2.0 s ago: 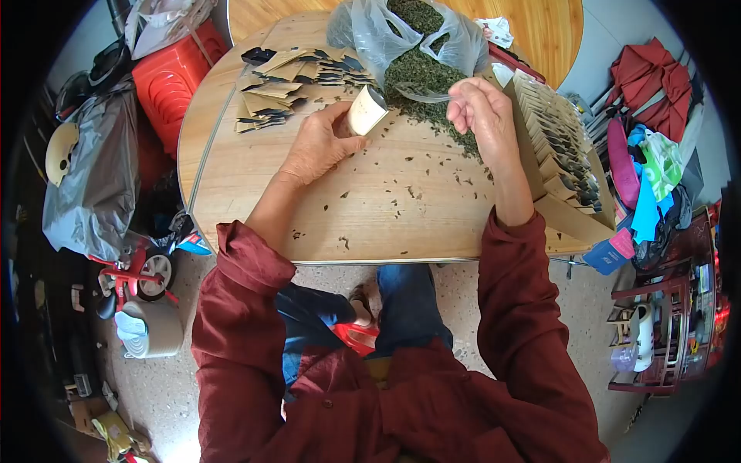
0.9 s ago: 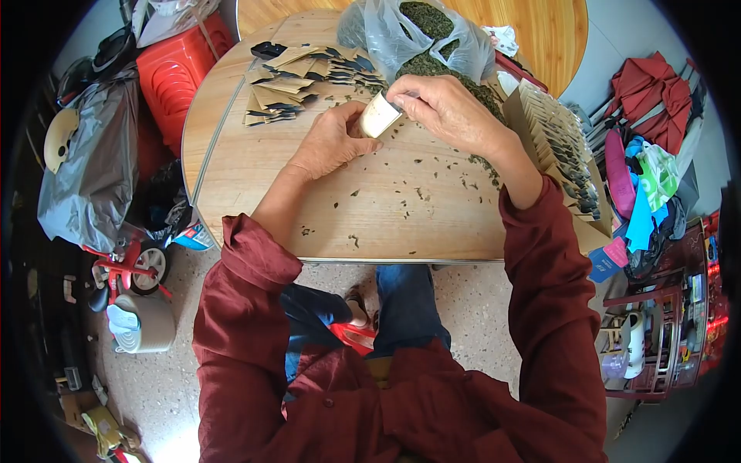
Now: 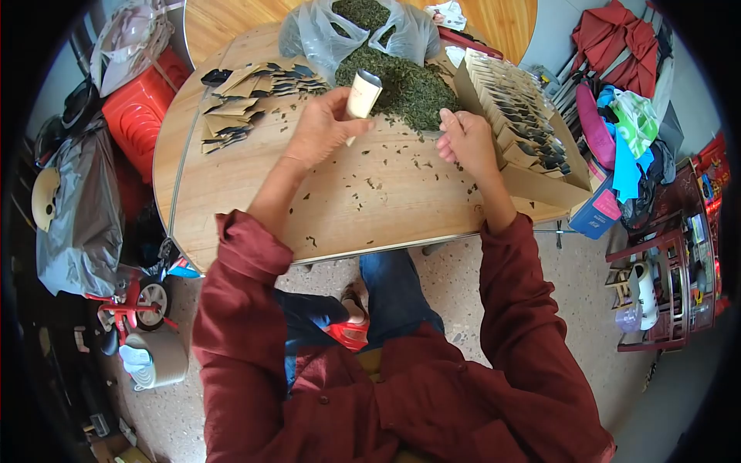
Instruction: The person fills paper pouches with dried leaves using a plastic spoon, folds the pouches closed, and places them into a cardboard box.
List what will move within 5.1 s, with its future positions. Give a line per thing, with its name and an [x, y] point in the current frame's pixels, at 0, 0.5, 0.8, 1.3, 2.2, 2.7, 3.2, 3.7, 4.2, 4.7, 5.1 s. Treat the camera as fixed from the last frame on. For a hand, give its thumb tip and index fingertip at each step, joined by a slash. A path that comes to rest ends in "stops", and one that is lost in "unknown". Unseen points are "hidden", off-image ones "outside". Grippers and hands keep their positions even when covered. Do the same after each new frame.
kraft paper pouch: [362, 97] [370, 114] [368, 113] [370, 112] [361, 108] [362, 109] [365, 110] [363, 113] [362, 104] [353, 102] [344, 121]
clear plastic spoon: [433, 133] [426, 105] [409, 93] [379, 95] [412, 118] [410, 85] [377, 92] [369, 97] [402, 120] [404, 136] [388, 127]
left hand: [372, 127]/[368, 100] [376, 142]/[374, 115] [376, 144]/[373, 116] [373, 142]/[367, 119] [370, 135]/[365, 114] [371, 137]/[365, 116] [368, 140]/[360, 117] [369, 140]/[362, 119] [369, 138]/[367, 105] [372, 130]/[365, 97] [356, 123]/[357, 102]
right hand: [443, 113]/[443, 135] [449, 99]/[436, 106] [442, 80]/[424, 89] [389, 92]/[383, 85] [422, 104]/[419, 117] [434, 78]/[422, 84] [391, 89]/[384, 86] [374, 95]/[369, 92] [411, 102]/[414, 120] [412, 118]/[413, 136] [385, 160]/[392, 142]

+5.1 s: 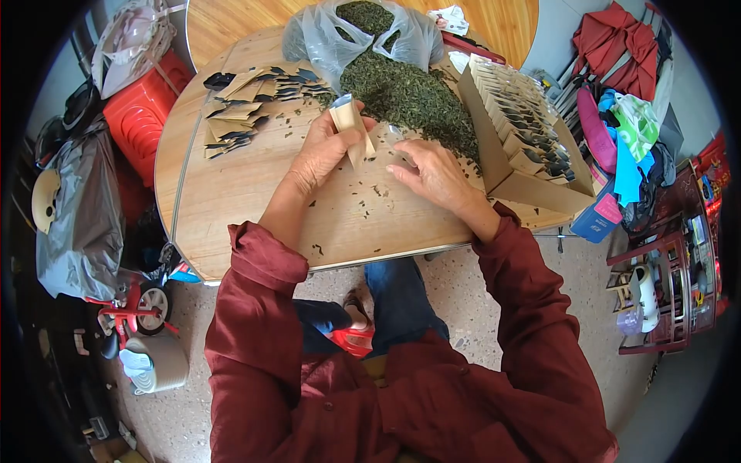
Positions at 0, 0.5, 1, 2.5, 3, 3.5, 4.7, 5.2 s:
kraft paper pouch: [351, 127] [364, 130] [377, 119] [551, 123] stops
left hand: [363, 130]/[364, 108] [387, 145]/[390, 134] [387, 138]/[396, 137] [374, 125]/[376, 125] [380, 129]/[377, 129] unknown
right hand: [392, 167]/[398, 149] [389, 128]/[384, 120] [402, 100]/[400, 103] [558, 123]/[557, 122] stops

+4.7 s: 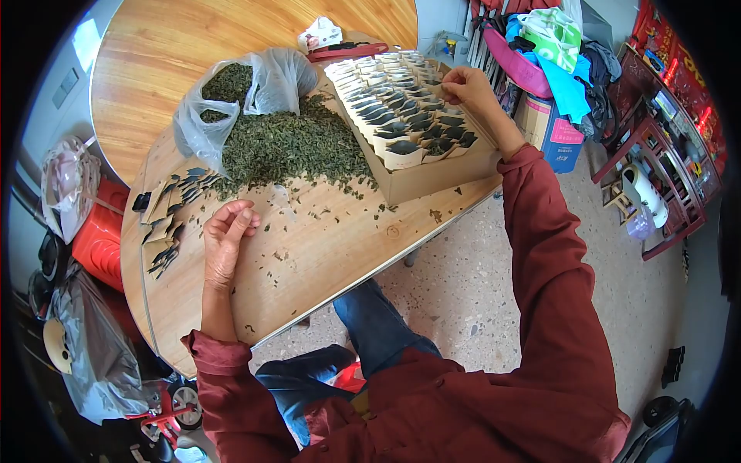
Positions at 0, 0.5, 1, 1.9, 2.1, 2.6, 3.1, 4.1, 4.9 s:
right hand: [442, 84]/[443, 84] [438, 84]/[441, 84] [441, 88]/[444, 83] [254, 182]/[252, 181] [218, 210]/[217, 205] [182, 223]/[171, 213] [174, 224]/[160, 225] [162, 276]/[155, 261] [181, 230]/[170, 228]

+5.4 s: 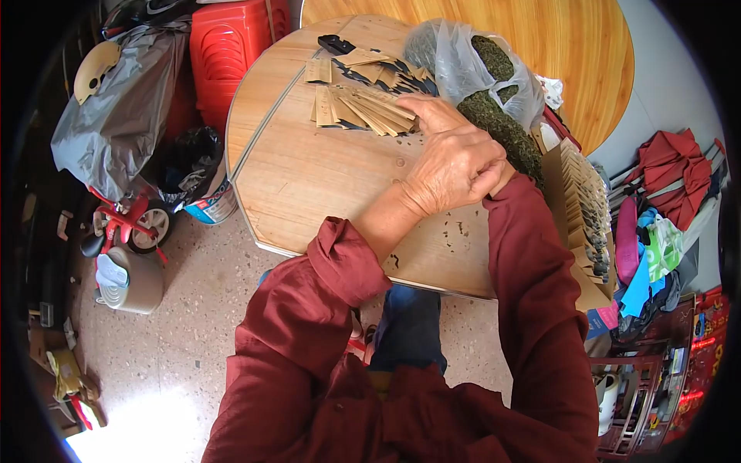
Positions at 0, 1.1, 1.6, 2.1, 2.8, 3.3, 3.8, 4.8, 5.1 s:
clear plastic spoon: [491, 186] [491, 186] [491, 186] [491, 186] [491, 186] [491, 186] [491, 186] [475, 160] [501, 172]
kraft paper pouch: hidden [402, 97] [468, 126] [481, 154] [474, 168] [476, 168] [476, 162] [463, 120] [464, 123]
left hand: [496, 165]/[495, 159] [476, 139]/[475, 134] [451, 149]/[455, 99] [471, 176]/[474, 136] [461, 181]/[475, 144] [461, 180]/[475, 150] [463, 180]/[470, 143] [464, 152]/[452, 117] [464, 154]/[452, 118]
right hand: [423, 128]/[411, 102] [421, 108]/[428, 111] [483, 118]/[476, 127] [511, 153]/[495, 152] [470, 165]/[464, 158] [485, 174]/[466, 156] [526, 168]/[523, 160] [482, 178]/[480, 171] [521, 168]/[513, 171]

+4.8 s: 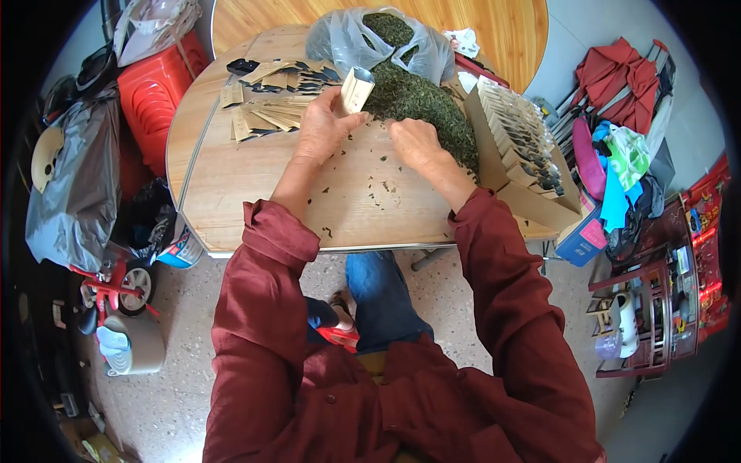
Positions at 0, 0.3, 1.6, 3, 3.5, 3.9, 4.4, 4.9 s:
clear plastic spoon: [389, 124] [413, 125] [401, 95] [410, 87] [401, 82] [384, 129] [404, 110] [389, 82]
kraft paper pouch: [357, 91] [358, 93] [368, 112] [363, 106] [364, 107] [351, 97] [356, 100] [361, 106]
left hand: [366, 118]/[348, 93] [365, 120]/[347, 94] [369, 140]/[354, 113] [370, 134]/[355, 114] [369, 135]/[352, 116] [365, 121]/[347, 116] [366, 124]/[348, 110] [367, 133]/[350, 112]
right hand: [397, 137]/[395, 131] [426, 113]/[421, 119] [427, 87]/[415, 92] [435, 79]/[423, 84] [412, 84]/[411, 79] [399, 113]/[390, 129] [420, 103]/[414, 109] [417, 73]/[406, 77]

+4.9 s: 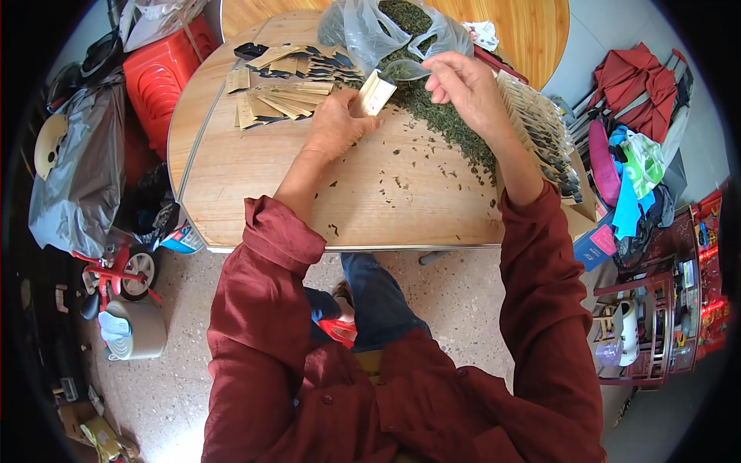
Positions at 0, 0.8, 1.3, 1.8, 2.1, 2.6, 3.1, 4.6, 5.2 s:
clear plastic spoon: [406, 71] [461, 143] [449, 130] [442, 89] [417, 81] [442, 137] [439, 89] [411, 93] [437, 70]
kraft paper pouch: [374, 95] [392, 95] [383, 95] [386, 99] [384, 101] [381, 97] [382, 98] [392, 113] [390, 100]
left hand: [380, 124]/[362, 101] [401, 126]/[396, 89] [393, 125]/[382, 101] [388, 131]/[380, 105] [388, 131]/[375, 103] [387, 127]/[374, 104] [386, 128]/[375, 105] [397, 143]/[398, 113] [397, 134]/[397, 102]
right hand: [437, 63]/[425, 66] [470, 116]/[470, 137] [458, 114]/[456, 131] [474, 89]/[458, 94] [443, 82]/[435, 82] [453, 118]/[453, 137] [463, 89]/[450, 93] [405, 51]/[416, 79] [453, 34]/[453, 60]

